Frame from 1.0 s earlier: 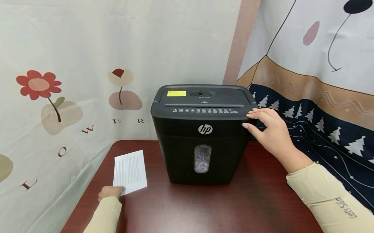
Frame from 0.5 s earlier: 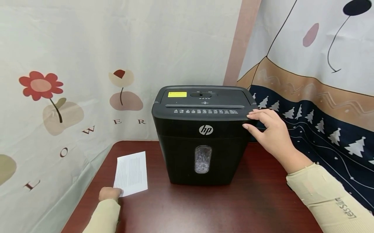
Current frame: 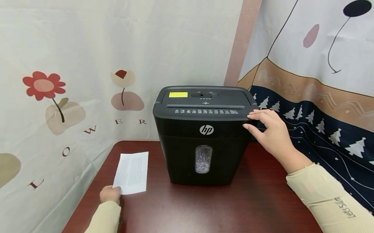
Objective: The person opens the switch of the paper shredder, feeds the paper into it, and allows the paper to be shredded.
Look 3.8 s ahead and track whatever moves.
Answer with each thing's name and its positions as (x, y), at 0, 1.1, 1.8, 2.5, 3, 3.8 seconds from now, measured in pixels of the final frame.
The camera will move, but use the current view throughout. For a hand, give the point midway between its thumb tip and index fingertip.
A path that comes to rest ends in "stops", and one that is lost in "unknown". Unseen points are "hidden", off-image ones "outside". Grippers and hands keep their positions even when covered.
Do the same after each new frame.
white printed sheet of paper: hidden (124, 165) (116, 158) (103, 141) (100, 126) (136, 107)

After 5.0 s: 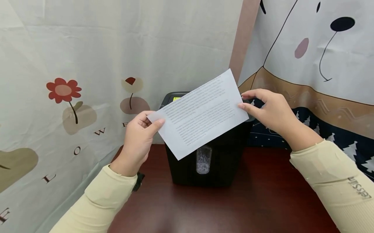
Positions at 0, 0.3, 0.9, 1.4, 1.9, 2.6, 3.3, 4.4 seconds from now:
white printed sheet of paper: (200, 114) (203, 111) (205, 105) (210, 95) (211, 95) (211, 99) (209, 102) hidden
left hand: (157, 118) (161, 112) (161, 95) (169, 83) (172, 84) (173, 88) (174, 92) unknown

